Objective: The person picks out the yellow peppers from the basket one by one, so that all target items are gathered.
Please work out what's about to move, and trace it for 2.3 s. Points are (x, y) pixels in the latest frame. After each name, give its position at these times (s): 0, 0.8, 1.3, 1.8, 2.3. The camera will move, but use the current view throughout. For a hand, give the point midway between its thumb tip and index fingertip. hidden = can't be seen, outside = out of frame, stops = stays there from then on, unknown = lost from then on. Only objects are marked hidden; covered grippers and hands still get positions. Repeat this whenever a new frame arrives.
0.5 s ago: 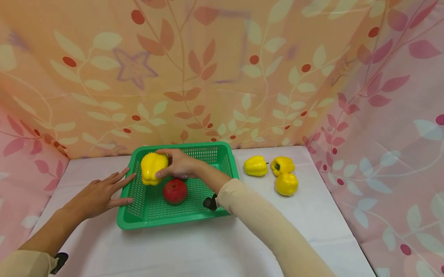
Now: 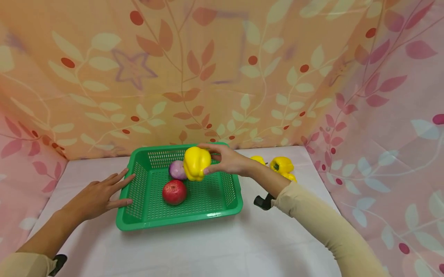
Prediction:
yellow bell pepper: (196, 163) (252, 167) (264, 177) (264, 185) (261, 188)
right hand: (198, 159) (255, 164) (267, 174) (266, 183) (263, 186)

